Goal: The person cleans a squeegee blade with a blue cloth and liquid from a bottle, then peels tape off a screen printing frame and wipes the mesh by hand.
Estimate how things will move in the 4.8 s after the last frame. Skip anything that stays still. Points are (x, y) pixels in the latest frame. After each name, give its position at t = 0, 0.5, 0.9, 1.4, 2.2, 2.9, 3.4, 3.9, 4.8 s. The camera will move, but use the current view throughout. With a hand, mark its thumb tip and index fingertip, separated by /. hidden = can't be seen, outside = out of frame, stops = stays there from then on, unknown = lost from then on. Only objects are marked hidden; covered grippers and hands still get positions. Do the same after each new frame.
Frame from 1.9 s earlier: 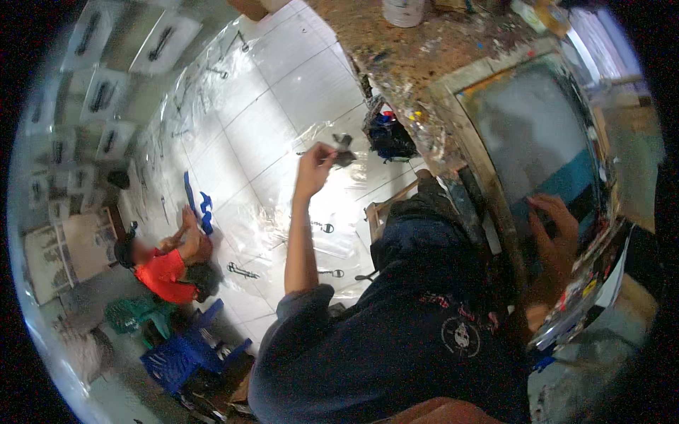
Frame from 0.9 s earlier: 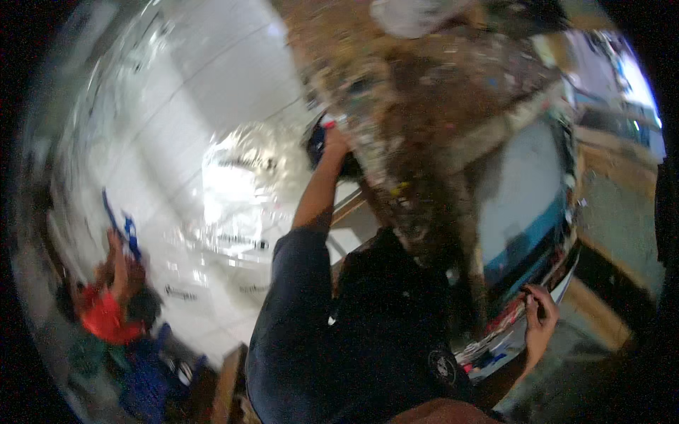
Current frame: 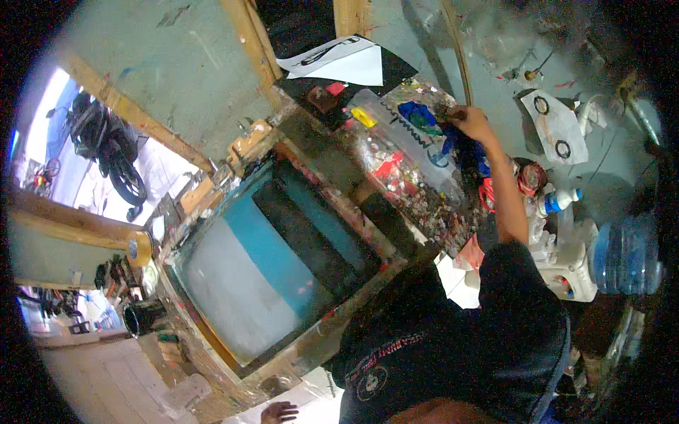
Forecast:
clear plastic bottle: (187, 394) (187, 394) (187, 394) (187, 394) (179, 408) (264, 274) (245, 282) (229, 279) (228, 272)
blue cloth: (417, 114) (419, 105) (430, 71) (408, 55) (357, 162) (300, 224) (302, 235) (303, 237) (316, 223)
left hand: (285, 391)/(295, 390) (265, 380)/(275, 377) (251, 376)/(253, 368) (225, 399)/(221, 411) (189, 391)/(189, 408) (281, 300)/(241, 272) (255, 307)/(227, 272) (232, 304)/(215, 259) (232, 286)/(218, 241)
right hand: (454, 119)/(455, 113) (431, 93)/(419, 86) (438, 60)/(434, 53) (429, 40)/(416, 38) (379, 139)/(360, 138) (306, 226)/(297, 217) (305, 227)/(303, 222) (307, 224)/(299, 223) (321, 211)/(316, 209)

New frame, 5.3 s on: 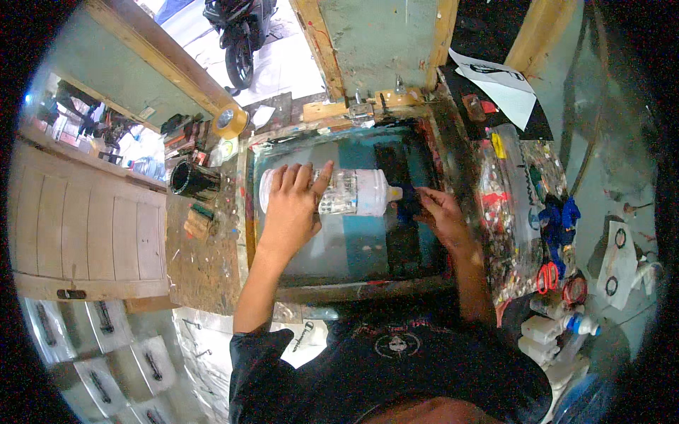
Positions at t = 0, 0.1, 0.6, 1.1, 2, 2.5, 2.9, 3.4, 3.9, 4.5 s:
clear plastic bottle: (333, 192) (334, 192) (334, 190) (339, 185) (194, 273) (199, 267) stops
blue cloth: (408, 201) (410, 204) (409, 201) (416, 180) (409, 120) (408, 123) (405, 128) (381, 196) (399, 190) (400, 228)
left hand: (309, 207)/(331, 162) (309, 207)/(332, 162) (308, 206)/(330, 161) (326, 215)/(310, 170) (215, 262)/(194, 272) (357, 302)/(340, 279) (357, 307)/(337, 285) stops
right hand: (421, 197)/(412, 193) (422, 196)/(411, 191) (421, 193)/(411, 189) (432, 172)/(421, 166) (407, 127)/(400, 115) (422, 133)/(415, 125) (420, 148)/(408, 138) (401, 205)/(389, 202) (416, 230)/(405, 228) (427, 256)/(413, 254)

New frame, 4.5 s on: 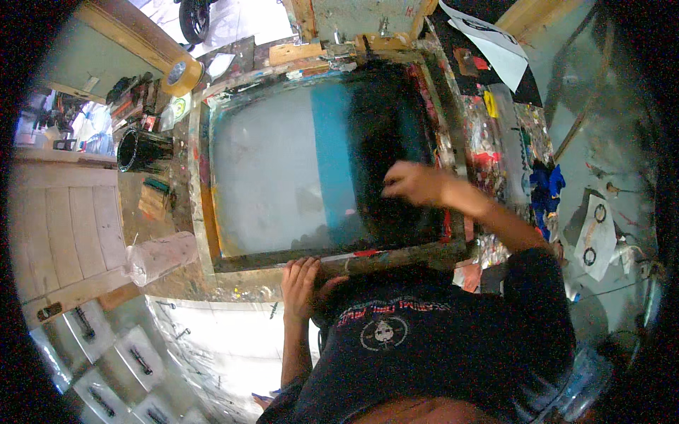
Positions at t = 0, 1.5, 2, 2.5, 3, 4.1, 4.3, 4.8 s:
blue cloth: (382, 185) (368, 173) (387, 105) (372, 100) (357, 99) (367, 78) (389, 77) (390, 80)
right hand: (413, 216)/(397, 214) (384, 186)/(379, 185) (398, 138)/(386, 127) (355, 117)/(381, 91) (357, 108)/(363, 96) (368, 101)/(365, 86) (384, 90)/(390, 82) (374, 95)/(396, 81)

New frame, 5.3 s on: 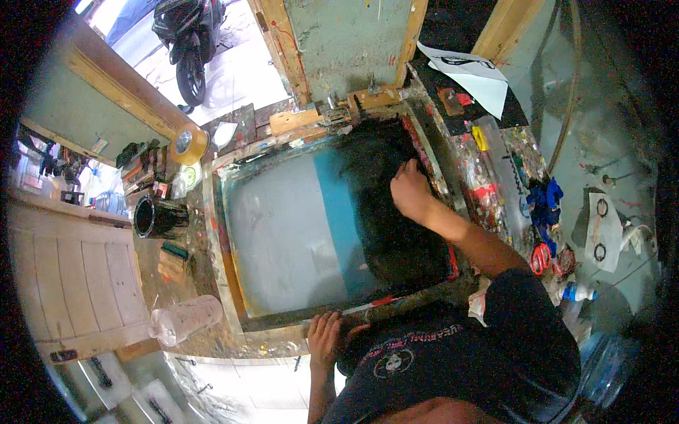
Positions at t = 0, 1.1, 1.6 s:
blue cloth: (400, 162) (365, 134) (352, 144)
right hand: (397, 192)/(404, 181) (370, 150)/(371, 148) (372, 157)/(351, 151)

